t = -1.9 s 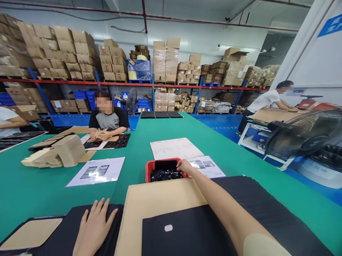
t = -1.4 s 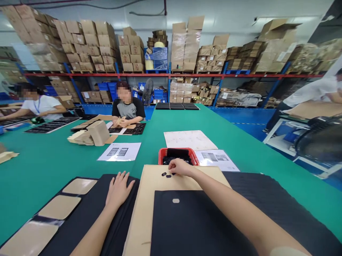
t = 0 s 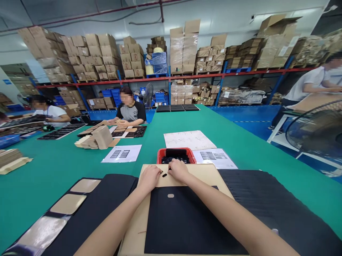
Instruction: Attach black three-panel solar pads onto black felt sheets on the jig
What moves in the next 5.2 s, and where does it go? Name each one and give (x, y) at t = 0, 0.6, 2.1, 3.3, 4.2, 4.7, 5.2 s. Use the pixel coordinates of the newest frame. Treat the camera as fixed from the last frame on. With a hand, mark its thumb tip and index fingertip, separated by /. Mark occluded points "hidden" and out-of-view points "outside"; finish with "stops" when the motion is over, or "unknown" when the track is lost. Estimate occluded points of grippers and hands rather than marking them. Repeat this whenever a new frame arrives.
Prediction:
black felt sheet with oval hole: (187, 220) (187, 220) (187, 220) (187, 220) (187, 220) (190, 222) (197, 232)
bunch of small black oval pieces: (165, 174) (165, 174) (174, 170) (168, 172) stops
small black oval patch: hidden hidden hidden (179, 171) (174, 186) (181, 188) (177, 205)
left hand: (159, 172)/(162, 173) (164, 176)/(166, 177) (172, 176)/(175, 176) (152, 180)/(164, 173) (171, 185)/(173, 194) (153, 212)/(169, 202) (160, 223)/(175, 214)
right hand: (169, 170)/(170, 169) (168, 170)/(168, 174) (183, 173)/(180, 173) (184, 169)/(183, 170) (176, 184)/(176, 182) (185, 187)/(186, 192) (178, 202)/(181, 208)

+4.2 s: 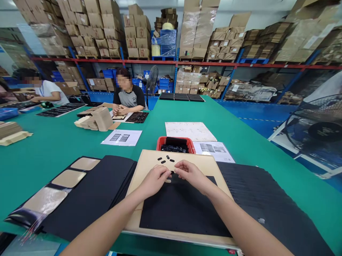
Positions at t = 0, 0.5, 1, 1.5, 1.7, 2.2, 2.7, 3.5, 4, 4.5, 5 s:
black felt sheet with oval hole: (182, 206) (185, 205) (191, 216) (190, 216) (191, 216) (190, 217) (191, 217) (190, 217) (190, 218) (192, 219) (192, 194)
small black oval patch: (173, 172) (179, 175) (173, 190) (172, 191) (173, 190) (173, 190) (174, 190) (175, 190) (175, 186) (175, 183) (175, 179)
left hand: (170, 171)/(171, 180) (149, 193)/(165, 186) (156, 203)/(171, 197) (158, 203)/(172, 197) (158, 203)/(171, 197) (157, 202)/(170, 197) (156, 199)/(171, 191) (157, 200)/(171, 193) (159, 199)/(176, 191) (158, 201)/(172, 192) (167, 225)/(172, 182)
right hand: (175, 171)/(175, 169) (183, 174)/(183, 179) (175, 187)/(177, 193) (176, 190)/(178, 194) (176, 188)/(178, 194) (176, 190)/(178, 195) (176, 190)/(179, 195) (180, 186)/(178, 192) (190, 184)/(186, 185) (186, 200)/(175, 188) (168, 255)/(166, 215)

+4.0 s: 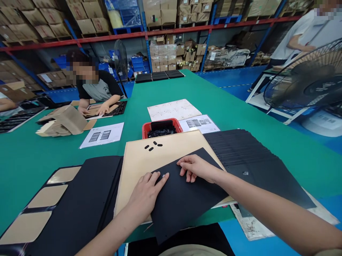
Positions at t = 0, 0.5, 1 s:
black felt sheet with oval hole: (185, 193) (187, 193) (184, 173)
small black oval patch: (166, 171) (165, 167) (165, 164)
left hand: (152, 187)/(168, 174) (152, 190)/(164, 176) (165, 208)/(163, 167)
right hand: (180, 164)/(177, 165) (179, 180)/(166, 172) (169, 235)/(161, 201)

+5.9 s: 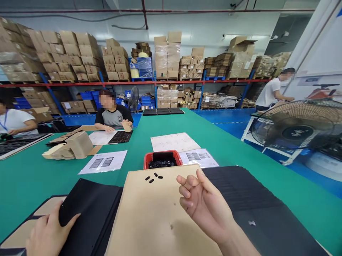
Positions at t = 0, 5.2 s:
black felt sheet with white writing: (91, 213) (170, 220)
left hand: (77, 208)/(60, 202) (100, 160)/(88, 156)
right hand: (198, 169)/(195, 185) (185, 214)/(185, 184)

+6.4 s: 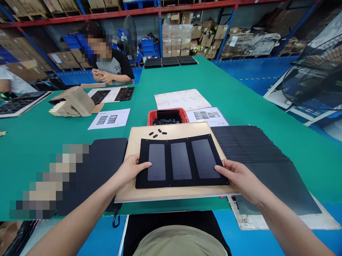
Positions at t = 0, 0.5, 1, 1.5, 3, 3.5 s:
left hand: (155, 161)/(153, 158) (156, 162)/(153, 159) (157, 162)/(152, 160) (156, 162)/(151, 162) (143, 169)/(143, 162) (137, 153)/(139, 151)
right hand: (214, 165)/(213, 171) (213, 164)/(228, 173) (213, 165)/(229, 172) (218, 163)/(225, 169) (214, 168)/(219, 171) (205, 159)/(212, 162)

